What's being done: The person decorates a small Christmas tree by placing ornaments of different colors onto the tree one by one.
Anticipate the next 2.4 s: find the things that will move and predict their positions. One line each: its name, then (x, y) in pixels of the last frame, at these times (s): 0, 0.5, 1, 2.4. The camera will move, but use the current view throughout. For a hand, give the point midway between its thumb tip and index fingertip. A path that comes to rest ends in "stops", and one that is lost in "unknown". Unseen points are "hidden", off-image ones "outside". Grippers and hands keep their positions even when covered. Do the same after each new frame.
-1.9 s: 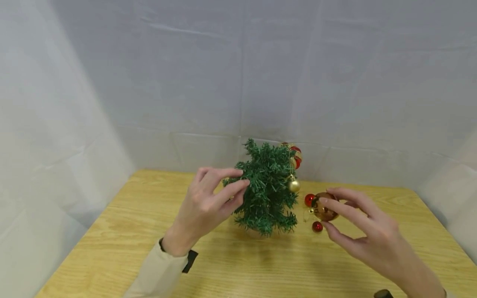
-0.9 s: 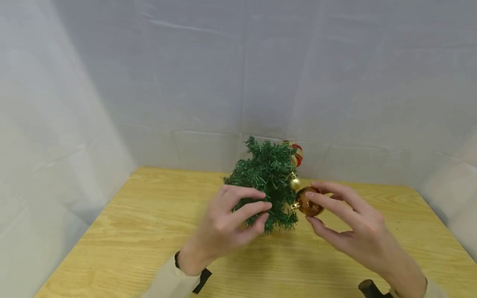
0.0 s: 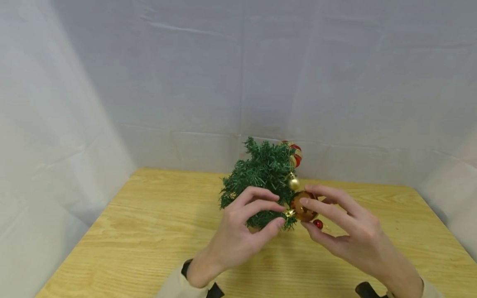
large bronze ball ornament: (304, 206) (307, 207) (314, 215) (275, 227)
right hand: (298, 212) (298, 211) (299, 217) (284, 214)

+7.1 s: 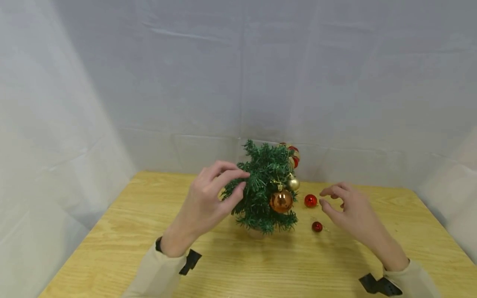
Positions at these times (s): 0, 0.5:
right hand: (311, 199) (306, 229)

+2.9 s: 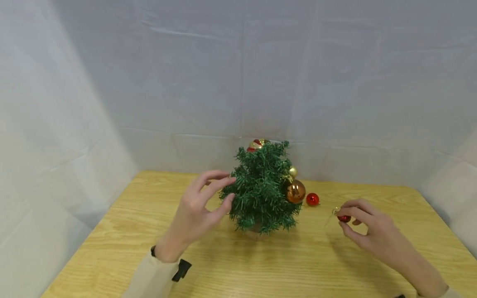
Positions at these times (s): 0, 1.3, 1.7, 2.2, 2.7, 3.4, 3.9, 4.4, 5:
small dark red ball ornament: (344, 217) (349, 214) (348, 213) (338, 213) (329, 214) (317, 215) (306, 218) (300, 220) (313, 224)
left hand: (229, 187) (236, 190) (236, 191) (236, 192) (237, 192) (253, 212) (271, 226) (274, 224) (265, 218)
right hand: (329, 221) (335, 219) (336, 218) (327, 219) (318, 220) (306, 221) (296, 224) (290, 228) (294, 228)

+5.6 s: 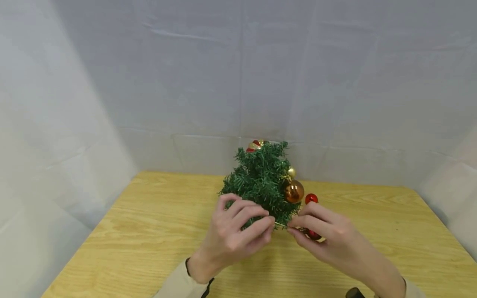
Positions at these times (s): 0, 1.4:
small dark red ball ornament: (314, 233) (270, 213)
left hand: (265, 220) (248, 196)
right hand: (282, 231) (270, 200)

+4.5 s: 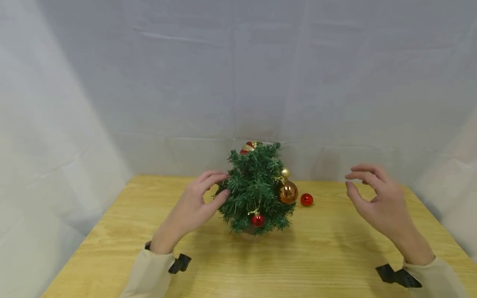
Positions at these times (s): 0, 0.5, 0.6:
right hand: (338, 182) (341, 196) (343, 203)

